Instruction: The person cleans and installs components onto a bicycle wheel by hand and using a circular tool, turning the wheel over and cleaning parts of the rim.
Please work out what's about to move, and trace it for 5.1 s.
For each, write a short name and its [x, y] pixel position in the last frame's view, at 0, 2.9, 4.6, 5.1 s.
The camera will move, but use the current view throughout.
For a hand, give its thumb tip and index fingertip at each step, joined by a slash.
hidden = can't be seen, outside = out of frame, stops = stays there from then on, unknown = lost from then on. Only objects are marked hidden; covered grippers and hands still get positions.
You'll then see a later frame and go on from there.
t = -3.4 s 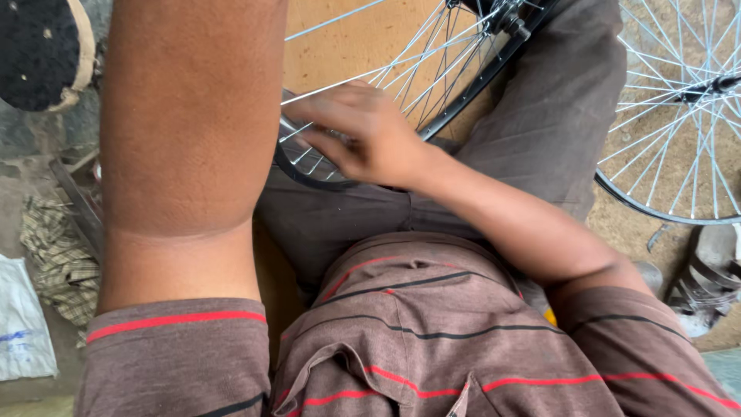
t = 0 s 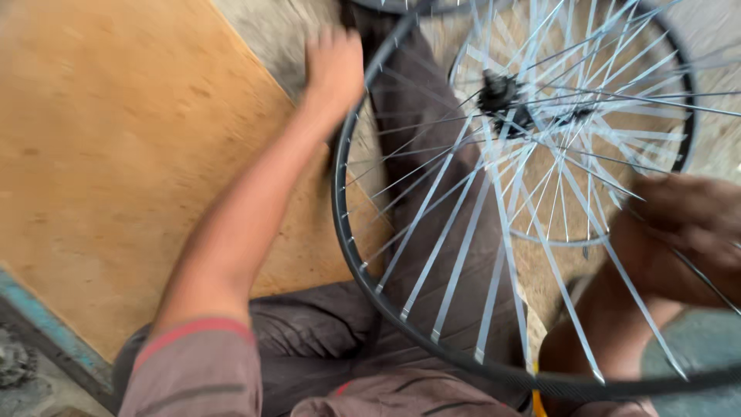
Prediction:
black-rimmed spoked bicycle wheel: [509, 114] outside hidden [426, 216]
right hand: [717, 230]/[704, 218] outside outside outside

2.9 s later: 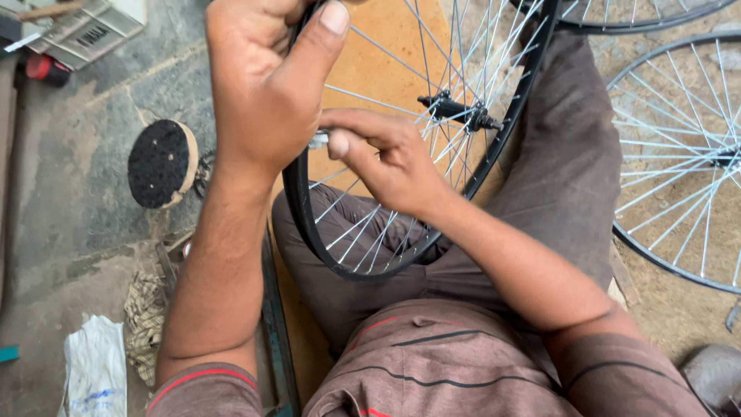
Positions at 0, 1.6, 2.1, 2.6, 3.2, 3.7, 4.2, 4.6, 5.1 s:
black-rimmed spoked bicycle wheel: [446, 110] hidden [474, 108] [482, 118] [474, 111] [477, 110] [480, 110] [479, 110] [487, 115]
round metal spoke wrench: [320, 139] [330, 139] [348, 148] [352, 156] [344, 146] [365, 150] [358, 155] [357, 144] [359, 157]
right hand: [330, 140]/[314, 123] [330, 158]/[324, 135] [357, 177]/[329, 148] [351, 171]/[324, 154] [355, 162]/[336, 124] [354, 165]/[359, 123] [361, 170]/[352, 161] [351, 152]/[356, 137] [372, 164]/[345, 158]

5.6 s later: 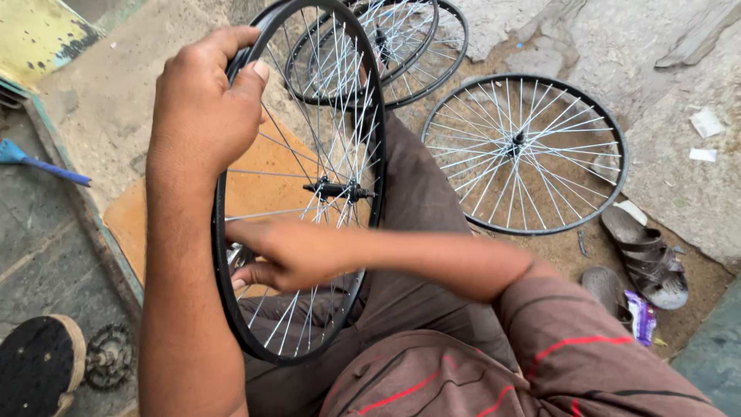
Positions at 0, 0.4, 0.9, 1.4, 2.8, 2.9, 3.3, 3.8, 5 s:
black-rimmed spoked bicycle wheel: [325, 189] [322, 190] [309, 196] [305, 201] [311, 204] [309, 202] [321, 189] [319, 205] [302, 175]
round metal spoke wrench: [237, 256] [239, 265] [246, 266] [233, 263] [243, 267] [247, 269] [258, 247] [264, 256] [252, 254]
left hand: [263, 64]/[258, 33] [266, 62]/[258, 34] [258, 56]/[249, 28] [253, 67]/[246, 39] [269, 61]/[259, 27] [271, 68]/[261, 35] [279, 52]/[272, 23] [289, 74]/[301, 13] [265, 49]/outside
right hand: [235, 287]/[217, 253] [239, 276]/[218, 259] [246, 283]/[222, 260] [225, 291]/[207, 256] [240, 265]/[207, 241] [247, 278]/[222, 273] [253, 254]/[247, 233] [257, 264]/[234, 258] [243, 266]/[231, 258]

